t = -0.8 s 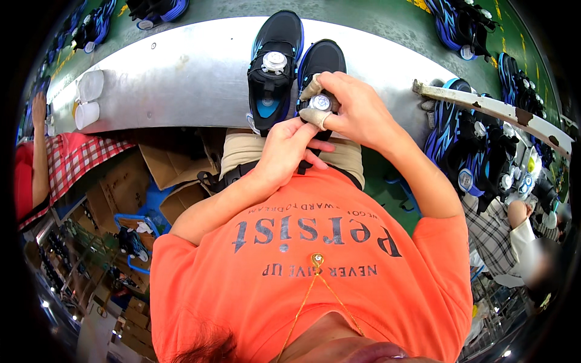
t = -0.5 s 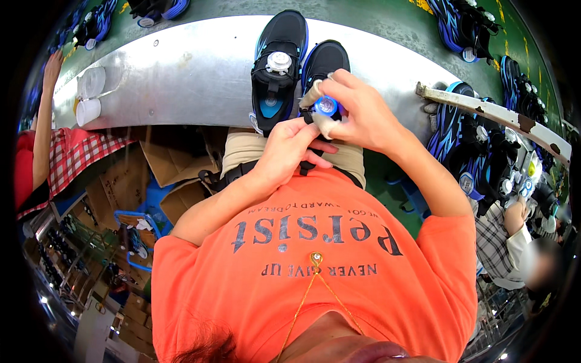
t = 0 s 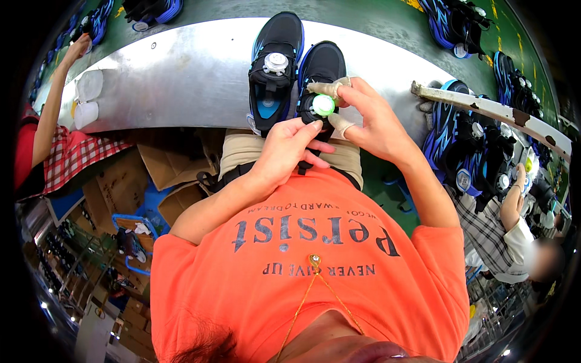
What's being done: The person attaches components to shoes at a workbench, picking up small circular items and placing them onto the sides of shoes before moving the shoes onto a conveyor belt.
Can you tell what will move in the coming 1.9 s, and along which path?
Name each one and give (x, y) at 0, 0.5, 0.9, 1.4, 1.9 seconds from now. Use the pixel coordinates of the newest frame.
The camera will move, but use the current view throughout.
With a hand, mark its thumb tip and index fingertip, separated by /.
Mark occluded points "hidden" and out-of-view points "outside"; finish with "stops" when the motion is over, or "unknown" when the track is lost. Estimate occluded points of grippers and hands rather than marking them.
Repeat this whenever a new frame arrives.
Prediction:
black and blue sneaker with round dial: (274, 72) (274, 72) (280, 89) (279, 88) (279, 93)
left hand: (318, 121)/(328, 129) (302, 118)/(298, 119) (284, 92)/(293, 67) (285, 88)/(288, 69) (290, 102)/(273, 79)
right hand: (331, 121)/(324, 94) (323, 86)/(313, 57) (263, 41)/(257, 26) (264, 40)/(261, 26) (260, 47)/(255, 32)

